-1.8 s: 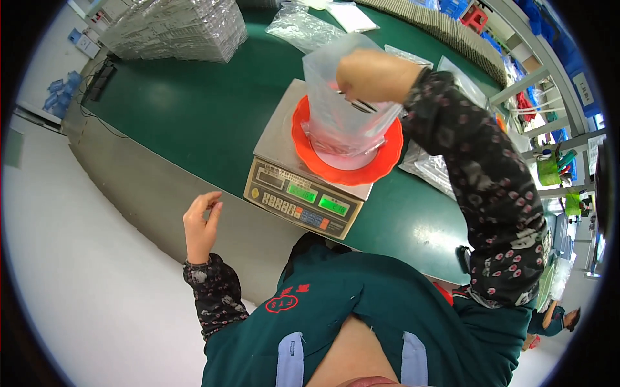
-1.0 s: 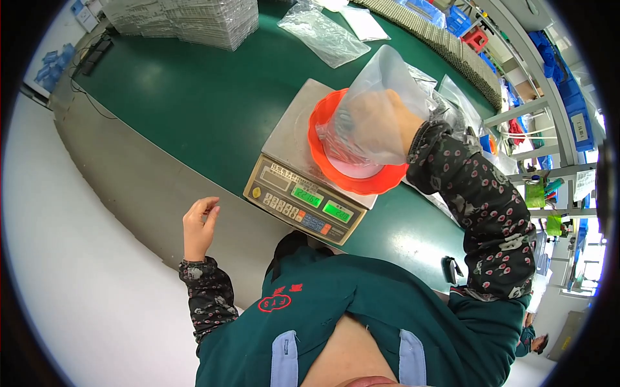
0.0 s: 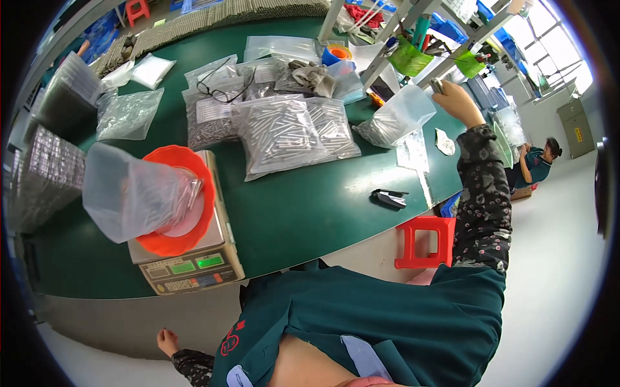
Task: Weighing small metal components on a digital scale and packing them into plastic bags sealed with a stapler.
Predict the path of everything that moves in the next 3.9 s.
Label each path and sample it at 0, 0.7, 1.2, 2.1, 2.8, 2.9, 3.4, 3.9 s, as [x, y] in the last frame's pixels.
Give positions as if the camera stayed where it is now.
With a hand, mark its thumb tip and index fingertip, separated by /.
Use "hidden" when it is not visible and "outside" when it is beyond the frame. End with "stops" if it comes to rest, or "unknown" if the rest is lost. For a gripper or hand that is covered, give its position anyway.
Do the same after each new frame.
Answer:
handful of metal pins: hidden hidden hidden hidden [112, 155] [127, 99] [410, 94] hidden
left hand: [163, 330]/[163, 327] [229, 343]/[228, 341] [235, 332]/[234, 331] [235, 333]/[235, 331] [231, 329]/[231, 327] [232, 333]/[231, 330] [222, 324]/[222, 320] [261, 332]/[260, 331]
right hand: [430, 97]/[435, 93] [378, 123]/[378, 121] [393, 106]/[396, 108] [154, 183]/[154, 176] [121, 160]/[124, 146] [135, 122]/[144, 112] [415, 99]/[419, 99] [396, 106]/[396, 105]

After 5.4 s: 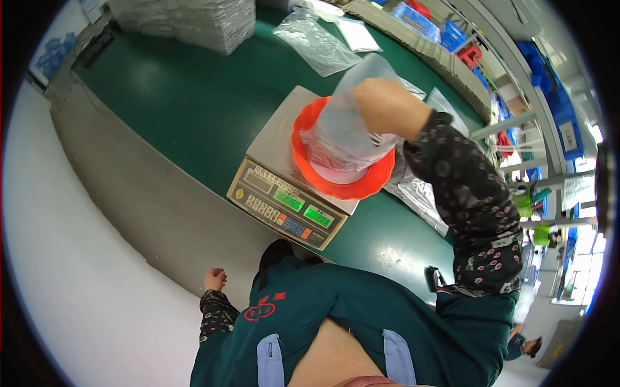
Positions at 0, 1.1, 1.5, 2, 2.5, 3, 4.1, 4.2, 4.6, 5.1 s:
clear plastic bag of metal pins: [351, 121] [351, 121] [351, 121] [351, 121] [359, 122] [367, 118] [410, 262] [409, 266] [409, 266] [407, 261]
left hand: [222, 274]/[223, 272] [217, 255]/[216, 251] [181, 183]/[180, 169] [260, 80]/[285, 58] [309, 118]/[336, 101] [332, 94]/[307, 92] [389, 257]/[389, 253] [385, 267]/[385, 262] [388, 262]/[394, 257] [390, 267]/[398, 258]
right hand: [362, 115]/[358, 106] [492, 225]/[496, 218] [498, 214]/[501, 208] [486, 191]/[485, 177] [402, 141]/[388, 110] [419, 131]/[428, 133] [435, 282]/[440, 282] [433, 292]/[436, 292] [424, 300]/[455, 257] [425, 279]/[425, 276]

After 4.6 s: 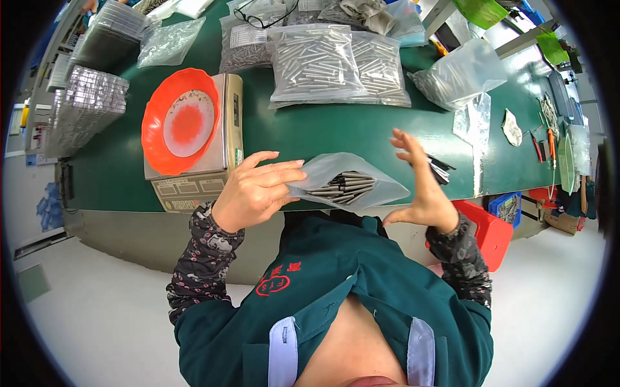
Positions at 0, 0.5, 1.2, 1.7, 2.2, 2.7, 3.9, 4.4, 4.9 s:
clear plastic bag of metal pins: [346, 182] [339, 177] [337, 177] [336, 179] [334, 177] [332, 176] [338, 184] stops
left hand: [292, 197]/[293, 189] [296, 204]/[293, 189] [296, 170]/[298, 170] [300, 155]/[295, 170] [302, 156]/[300, 170] [286, 161]/[294, 169] [294, 162]/[300, 174] [290, 164]/[289, 176] [287, 168]/[293, 170]
right hand: [383, 225]/[402, 143] [379, 190]/[379, 185] [381, 177]/[382, 174] [371, 155]/[375, 169] [369, 151]/[368, 167] [373, 153]/[379, 169] [378, 157]/[375, 173] [388, 167]/[384, 174] [394, 173]/[391, 174]

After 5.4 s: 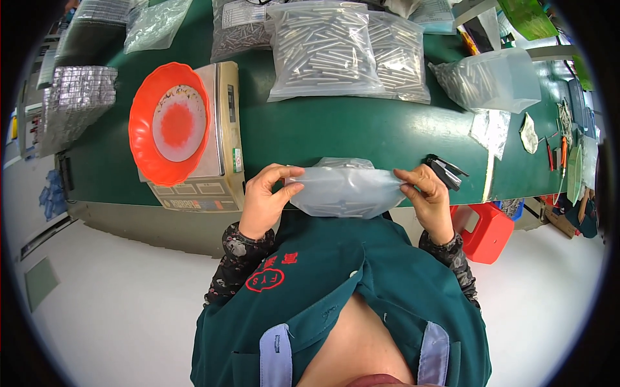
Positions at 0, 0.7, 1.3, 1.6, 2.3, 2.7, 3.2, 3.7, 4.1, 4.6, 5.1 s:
black stapler: [445, 170] [445, 170] [445, 170] [445, 170] [445, 170] [445, 170] [445, 170] [442, 164] [436, 164] [415, 160] [395, 160]
left hand: [301, 187]/[299, 173] [300, 184]/[295, 180] [291, 182]/[294, 185] [290, 183]/[300, 182] [299, 198]/[300, 186] [299, 191]/[294, 185] [354, 191]/[347, 179] [351, 188]/[343, 180] [357, 187]/[353, 173] [361, 188]/[360, 174] [364, 183]/[363, 170]
right hand: [402, 190]/[396, 173] [404, 190]/[403, 187] [405, 185]/[396, 184] [405, 190]/[395, 182] [403, 195]/[397, 185] [399, 190]/[395, 186] [394, 184]/[391, 176] [434, 171]/[451, 156] [425, 149]/[435, 147] [401, 141]/[414, 144] [380, 140]/[399, 144]

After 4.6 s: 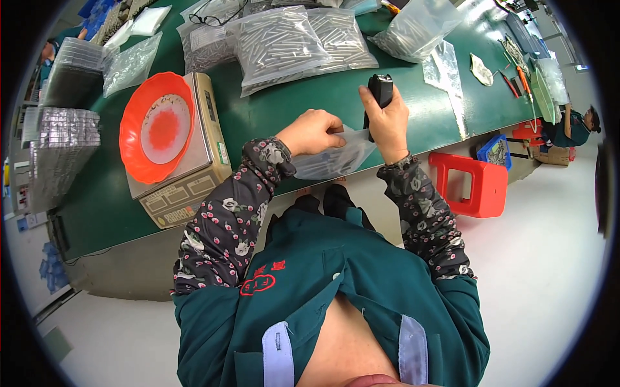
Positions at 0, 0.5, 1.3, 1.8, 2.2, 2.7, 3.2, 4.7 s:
clear plastic bag of metal pins: [334, 155] [334, 159] [325, 155] [321, 155] [336, 150] [333, 150] [327, 154] [362, 87]
black stapler: [378, 101] [360, 102] [324, 110] [321, 109] [286, 118] [404, 93] [419, 117] [419, 117]
left hand: [342, 146]/[337, 138] [344, 145]/[339, 137] [294, 152]/[291, 152] [281, 158]/[277, 151] [281, 161]/[275, 158] [310, 193]/[285, 150] [328, 188]/[296, 134] [358, 113]/[329, 93]
right hand: [360, 90]/[373, 93] [341, 91]/[360, 96] [305, 102]/[328, 104] [301, 101]/[322, 105] [263, 113]/[288, 113] [393, 95]/[407, 84] [346, 184]/[339, 123] [384, 102]/[380, 81]

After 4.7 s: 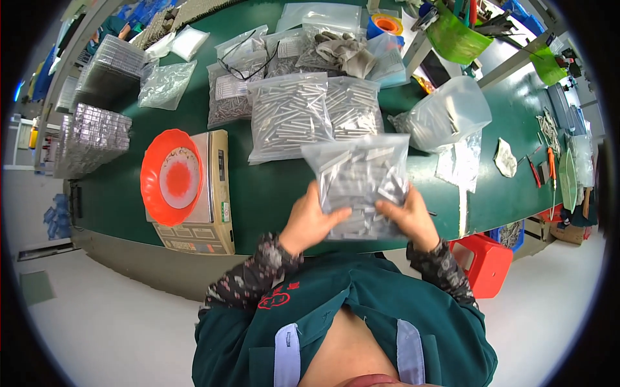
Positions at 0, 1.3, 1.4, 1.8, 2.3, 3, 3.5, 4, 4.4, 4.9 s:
clear plastic bag of metal pins: [359, 187] [352, 121] [360, 131] stops
clear plastic bag of metal pins: [443, 115] [443, 115] [443, 115] [443, 115] [443, 115] [443, 115] [443, 115] [437, 117] [458, 125] [206, 151]
left hand: [348, 211]/[329, 183] [283, 123]/[276, 97] [281, 120]/[275, 95] [282, 113]/[278, 89] [394, 191]/[405, 176] [466, 195]/[475, 185] [399, 139]/[424, 110] [414, 119]/[409, 107] [422, 110]/[409, 105] [120, 164]/[115, 166]
right hand: [377, 205]/[384, 176] [376, 197]/[387, 178] [396, 222]/[405, 208] [423, 302]/[423, 301] [456, 302]/[457, 301] [508, 259]/[508, 257] [506, 206]/[510, 185] [457, 135]/[464, 132] [495, 136]/[506, 143] [281, 81]/[308, 93]

